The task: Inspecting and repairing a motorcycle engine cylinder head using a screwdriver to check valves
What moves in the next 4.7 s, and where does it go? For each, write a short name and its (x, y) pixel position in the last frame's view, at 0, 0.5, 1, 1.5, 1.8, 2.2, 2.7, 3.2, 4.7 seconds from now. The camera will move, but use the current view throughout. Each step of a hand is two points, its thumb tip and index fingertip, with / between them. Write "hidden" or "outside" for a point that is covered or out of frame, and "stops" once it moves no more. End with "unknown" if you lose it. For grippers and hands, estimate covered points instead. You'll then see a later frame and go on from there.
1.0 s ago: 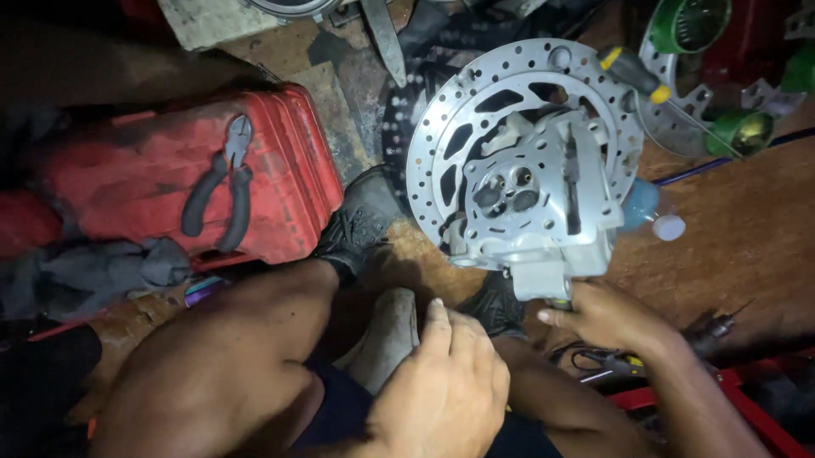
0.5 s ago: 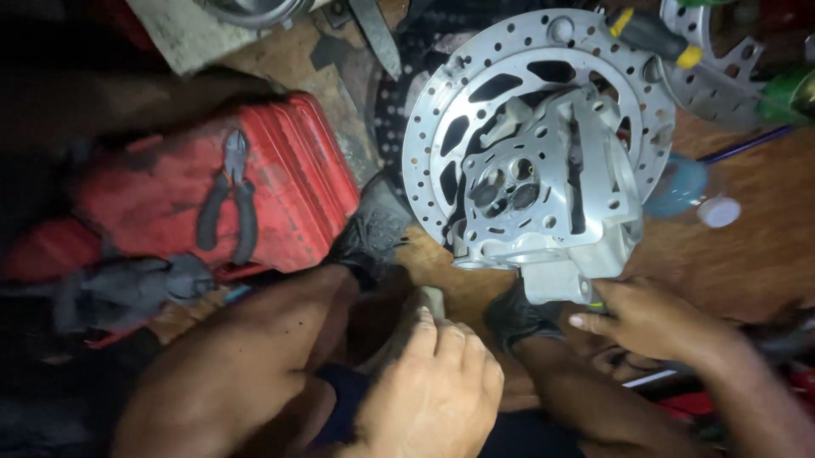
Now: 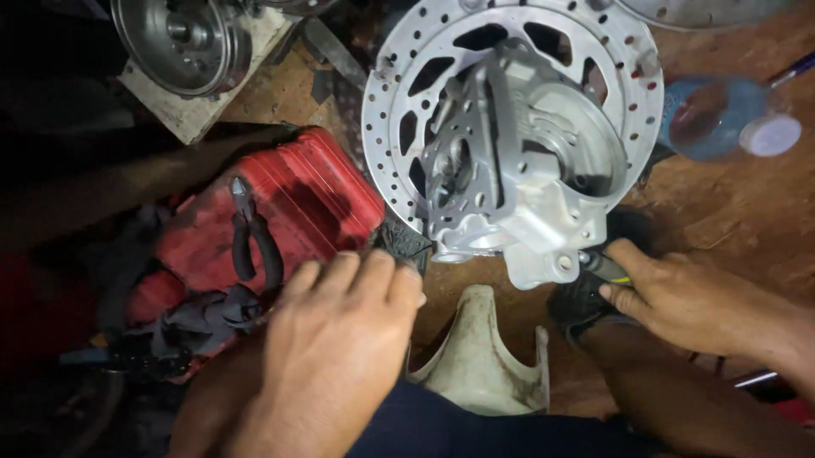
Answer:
aluminium engine cylinder head: (522, 163) (522, 163) (522, 163) (522, 163) (493, 159) (496, 159) (513, 153) (521, 154) (466, 144)
black and yellow screwdriver: (604, 267) (601, 266) (599, 263) (580, 249) hidden hidden hidden hidden (647, 244)
left hand: (402, 286)/(395, 296) (424, 278)/(382, 272) (465, 261)/(400, 240) (465, 247)/(414, 228) (446, 257)/(391, 242) (455, 260)/(386, 204) (471, 248)/(428, 195) (473, 244)/(443, 187) (418, 215)/(390, 193)
right hand: (604, 293)/(620, 275) (603, 294)/(605, 261) (590, 281)/(585, 262) (579, 265)/(590, 249) (585, 277)/(549, 255) (575, 266)/(532, 233) (576, 270)/(529, 224) (591, 266)/(538, 228) (625, 244)/(609, 249)

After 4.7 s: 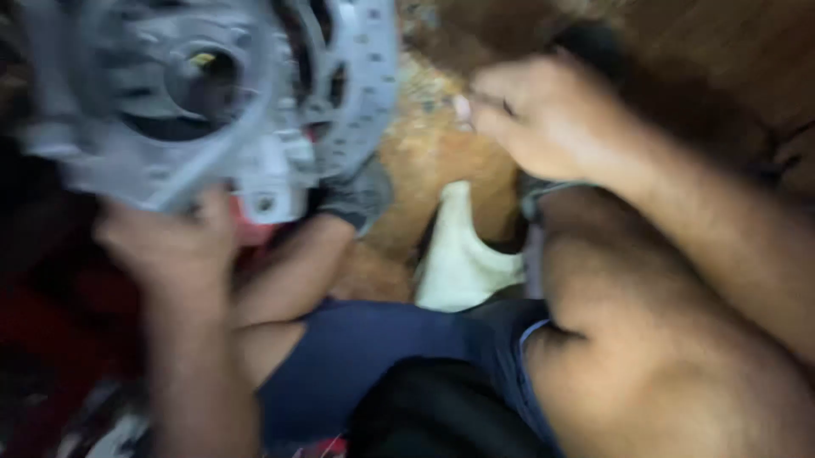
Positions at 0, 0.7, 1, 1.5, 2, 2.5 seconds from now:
aluminium engine cylinder head: (172, 102) (224, 93) (210, 120) (239, 139) (193, 293) (193, 293)
small metal engine valve: hidden hidden hidden hidden outside (303, 433)
left hand: (204, 188)/(157, 181) (217, 215)/(140, 145) (206, 208)/(156, 139) (226, 140)/(206, 96) (24, 335)/outside outside
right hand: (451, 122)/(450, 131) (460, 151)/(439, 104) (313, 136)/(333, 93) (305, 139)/(309, 117) (498, 170)/(594, 65) (356, 403)/(346, 388)

